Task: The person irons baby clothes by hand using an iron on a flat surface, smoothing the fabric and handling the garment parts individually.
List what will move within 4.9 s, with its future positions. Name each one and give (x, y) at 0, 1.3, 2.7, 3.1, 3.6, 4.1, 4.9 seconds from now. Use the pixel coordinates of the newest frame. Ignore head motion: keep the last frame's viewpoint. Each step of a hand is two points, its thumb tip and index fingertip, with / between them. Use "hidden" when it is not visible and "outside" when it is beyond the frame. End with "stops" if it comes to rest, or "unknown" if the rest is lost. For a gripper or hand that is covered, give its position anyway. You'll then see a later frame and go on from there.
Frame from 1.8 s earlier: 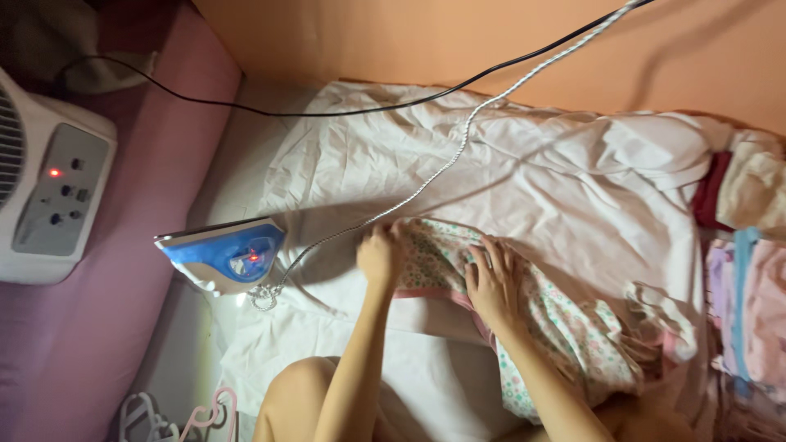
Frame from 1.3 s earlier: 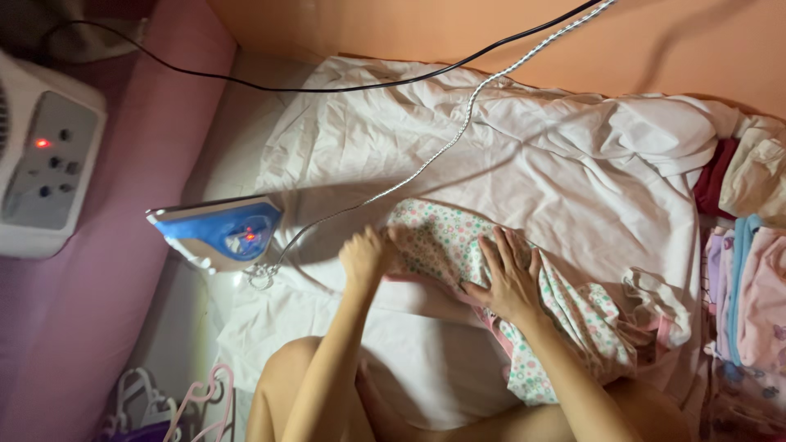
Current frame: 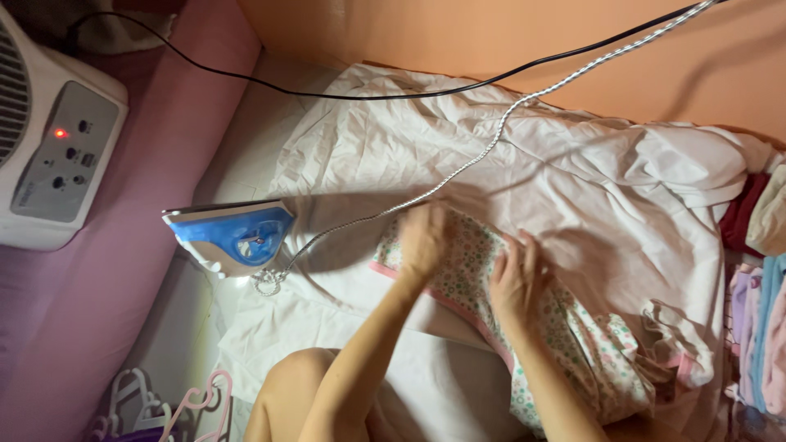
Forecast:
blue and white iron: (233, 237) (237, 170) (470, 290) (426, 256) (395, 259) (387, 246) (285, 238)
floral baby garment with pink trim: (534, 313) (517, 311) (524, 304) (524, 304) (519, 298) (522, 303) (527, 296)
left hand: (453, 224)/(446, 209) (271, 196)/(225, 168) (487, 259)/(482, 229) (438, 215)/(436, 192) (408, 246)/(425, 216) (402, 246)/(417, 218) (309, 209)/(290, 177)
right hand: (499, 254)/(510, 238) (404, 264)/(403, 231) (550, 258)/(556, 257) (546, 263)/(554, 262) (548, 260)/(556, 261) (547, 259)/(556, 261) (421, 255)/(435, 218)

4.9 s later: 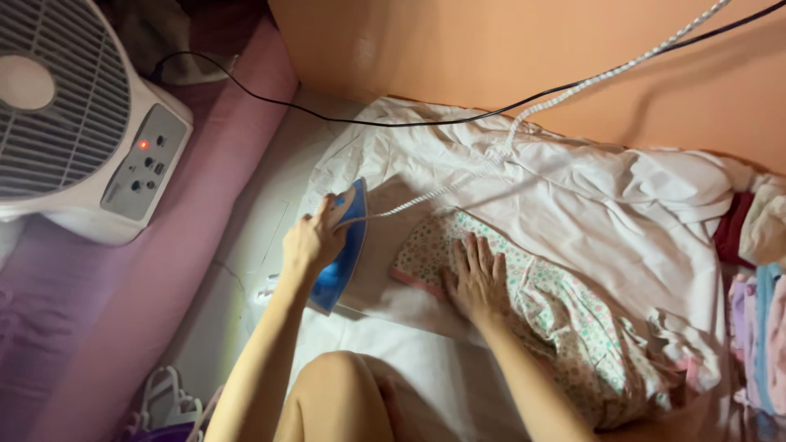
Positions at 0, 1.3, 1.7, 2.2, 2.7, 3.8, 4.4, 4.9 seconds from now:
blue and white iron: (334, 246) (308, 231) (346, 233) (386, 242) (448, 271) (458, 268) (453, 236) (493, 291)
floral baby garment with pink trim: (547, 313) (557, 328) (546, 338) (544, 348) (551, 353) (536, 354) stops
left hand: (348, 224)/(334, 194) (317, 209)/(294, 182) (362, 219)/(349, 184) (403, 240)/(402, 200) (461, 278)/(475, 251) (465, 295)/(488, 273) (471, 229)/(464, 209) (520, 308)/(530, 281)
right hand: (446, 271)/(460, 238) (448, 263)/(456, 229) (472, 327)/(481, 301) (495, 298)/(512, 294) (510, 324)/(523, 325) (533, 337)/(538, 338) (530, 348)/(533, 345) (533, 341)/(538, 341)

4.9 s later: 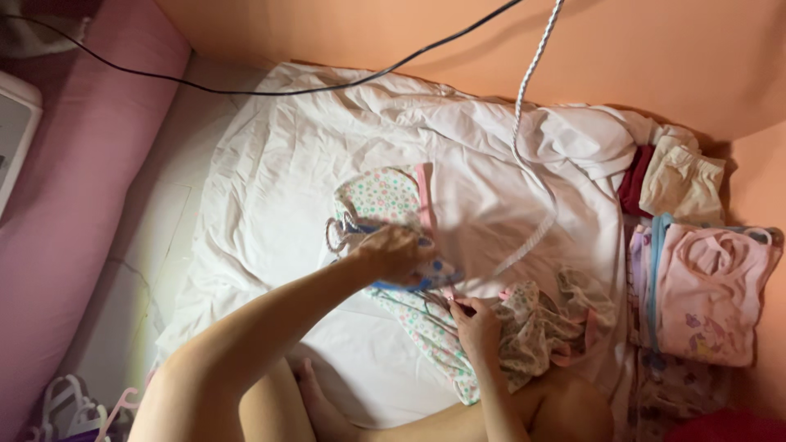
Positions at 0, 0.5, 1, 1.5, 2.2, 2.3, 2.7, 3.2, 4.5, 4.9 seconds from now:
blue and white iron: (399, 259) (389, 228) (369, 207) (284, 218) (126, 211) (129, 224) (127, 243) (55, 326) stops
floral baby garment with pink trim: (461, 313) (464, 309) (464, 313) (447, 296) (452, 295) (453, 295) (469, 288) (567, 277) (580, 302) (495, 317)
left hand: (428, 273)/(440, 244) (419, 225)/(425, 204) (391, 188)/(386, 176) (301, 183)/(295, 168) (163, 233)/(107, 231) (170, 237)/(114, 244) (207, 253)/(108, 248) (358, 265)/(333, 230) (249, 240)/(236, 214) (310, 270)/(298, 262)
right hand: (452, 301)/(458, 301) (451, 305)/(460, 308) (453, 305)/(462, 308) (451, 298)/(463, 301) (369, 229)/(382, 198) (377, 212)/(394, 189) (453, 191)/(449, 189) outside/(699, 9) outside (592, 305)/(610, 292)

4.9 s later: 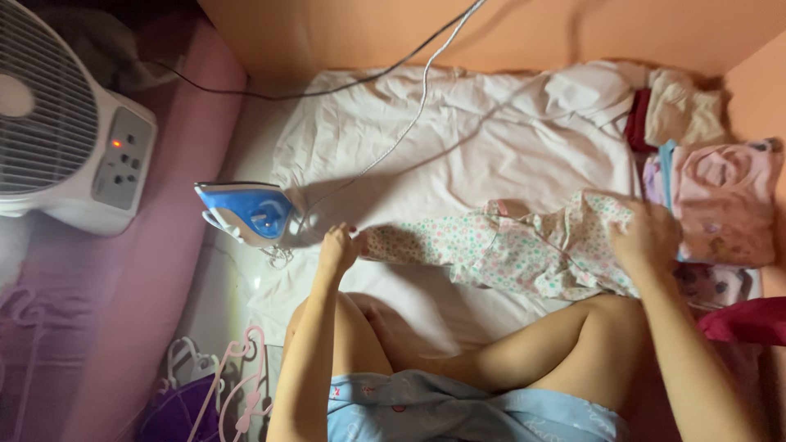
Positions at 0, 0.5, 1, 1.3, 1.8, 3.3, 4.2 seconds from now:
floral baby garment with pink trim: (528, 248) (520, 252) (612, 208) (755, 210) (761, 284) (563, 277) (551, 290)
left hand: (364, 233)/(352, 229) (347, 230)/(348, 222) (344, 124)/(337, 109) outside outside (356, 210)/(362, 202) (543, 260)/(538, 251)
right hand: (613, 225)/(626, 211) (532, 236)/(540, 226) (780, 150)/outside outside outside (601, 226)/(603, 212) (576, 260)/(574, 246)

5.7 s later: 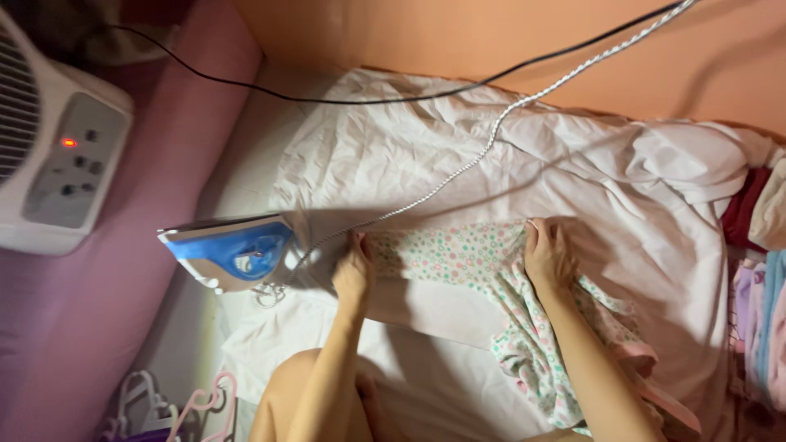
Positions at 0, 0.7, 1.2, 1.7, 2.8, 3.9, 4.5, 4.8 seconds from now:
blue and white iron: (233, 252) (233, 252) (225, 209) (468, 269) (416, 267) (482, 247) (353, 256) (471, 264)
left hand: (368, 241)/(360, 234) (275, 275)/(220, 277) (249, 234)/(195, 215) (502, 252)/(499, 222) (432, 254)/(432, 221) (499, 226)/(497, 209) (361, 223)/(356, 205) (489, 256)/(497, 232)
right hand: (530, 228)/(537, 223) (389, 201)/(389, 199) (411, 262)/(411, 231) (554, 241)/(565, 243) (565, 237)/(574, 238) (564, 236)/(574, 241) (566, 242)/(582, 238) (587, 258)/(597, 251)

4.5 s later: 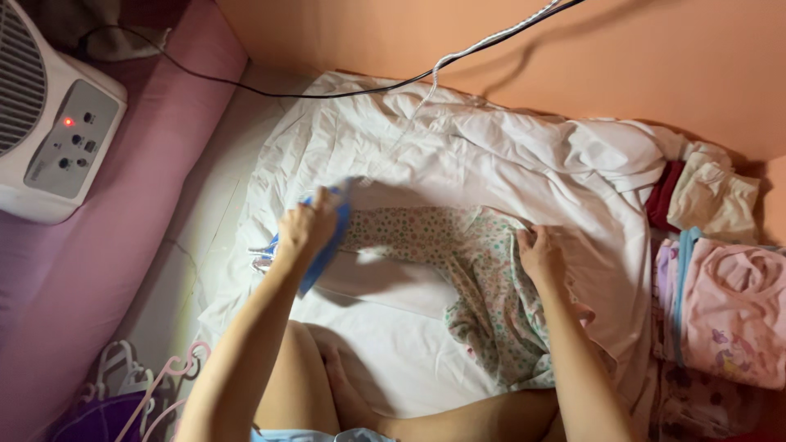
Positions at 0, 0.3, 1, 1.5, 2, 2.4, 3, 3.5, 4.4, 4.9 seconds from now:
blue and white iron: (319, 236) (427, 245) (445, 250) (344, 249) (224, 185) (221, 220) (226, 226) stops
floral baby garment with pink trim: (491, 282) (500, 291) (503, 297) (499, 285) (516, 275) (515, 273) (525, 274) (679, 263) (537, 308) (522, 314)
left hand: (329, 208)/(325, 193) (446, 239)/(453, 218) (462, 235)/(466, 224) (356, 230)/(354, 200) (226, 193)/(197, 195) (236, 237)/(194, 238) (295, 252)/(288, 238) (529, 306)/(523, 288) (367, 255)/(362, 244) (372, 250)/(376, 253)
right hand: (519, 229)/(535, 226) (540, 246)/(551, 240) (557, 227)/(569, 232) (558, 227)/(573, 233) (413, 228)/(426, 199) (412, 229)/(427, 204) (555, 168)/(548, 174) outside (689, 301)/(667, 293) (558, 307)/(588, 292)

